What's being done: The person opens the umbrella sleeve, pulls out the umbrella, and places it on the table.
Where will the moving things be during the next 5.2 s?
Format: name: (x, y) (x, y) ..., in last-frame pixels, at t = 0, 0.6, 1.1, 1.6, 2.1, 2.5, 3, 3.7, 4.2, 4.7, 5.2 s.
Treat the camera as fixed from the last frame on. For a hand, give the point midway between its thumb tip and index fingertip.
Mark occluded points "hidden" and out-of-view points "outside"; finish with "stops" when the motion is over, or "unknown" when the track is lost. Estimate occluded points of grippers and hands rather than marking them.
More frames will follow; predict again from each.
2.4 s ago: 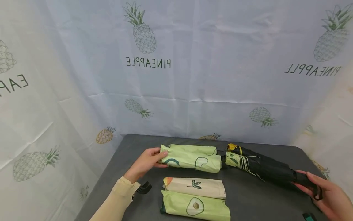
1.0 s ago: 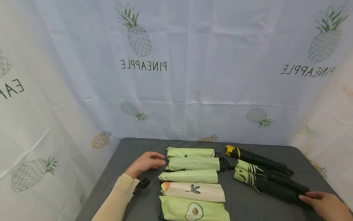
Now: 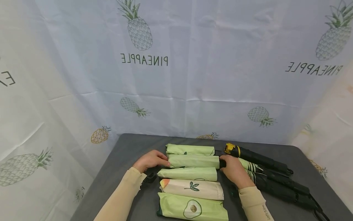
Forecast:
green avocado-print umbrella sleeve: (194, 161) (193, 162) (190, 152) (189, 152) (189, 152) (190, 152) (189, 152) (189, 151) stops
black umbrella with yellow tip: (222, 163) (221, 163) (223, 156) (225, 158) (225, 157) (225, 157) (226, 156) (227, 154) stops
left hand: (169, 165) (169, 164) (165, 152) (165, 150) (168, 150) (169, 150) (168, 149) stops
right hand: (221, 166) (221, 165) (220, 158) (220, 158) (222, 153) (223, 153) (227, 152) (236, 148) (241, 148) (248, 148) (253, 148)

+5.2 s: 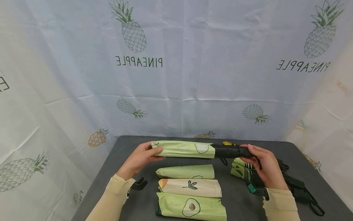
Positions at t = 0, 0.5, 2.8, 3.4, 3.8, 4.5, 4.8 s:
green avocado-print umbrella sleeve: (183, 149) (182, 149) (184, 159) (179, 155) stops
black umbrella with yellow tip: (226, 151) (225, 151) (263, 182) (260, 190) (244, 183) stops
left hand: (163, 149) (162, 149) (165, 157) (164, 154) (158, 148) (168, 150) (168, 149)
right hand: (248, 145) (252, 145) (299, 180) (298, 208) (277, 169) (213, 154) (213, 152)

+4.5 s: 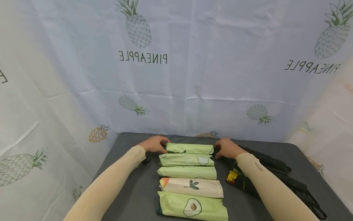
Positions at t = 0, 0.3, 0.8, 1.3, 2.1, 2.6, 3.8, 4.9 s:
green avocado-print umbrella sleeve: (190, 149) (190, 147) (189, 143) (188, 158) (190, 161) (189, 159) (185, 155) (183, 155)
black umbrella with pink tip: (216, 150) (216, 148) (223, 144) (224, 163) (224, 165) (226, 164) (226, 160) (226, 159)
left hand: (169, 149) (170, 148) (167, 145) (165, 158) (165, 160) (164, 158) (161, 157) (159, 155)
right hand: (215, 154) (215, 152) (218, 145) (221, 162) (222, 162) (223, 160) (238, 155) (244, 155)

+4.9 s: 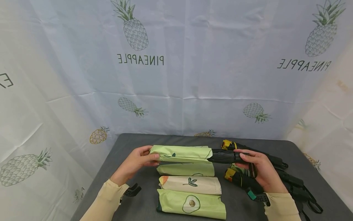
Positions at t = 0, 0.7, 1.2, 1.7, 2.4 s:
black umbrella with pink tip: (223, 157) (223, 156) (224, 156) (224, 157) (232, 160)
right hand: (240, 152) (242, 152) (246, 151) (251, 155) (269, 161)

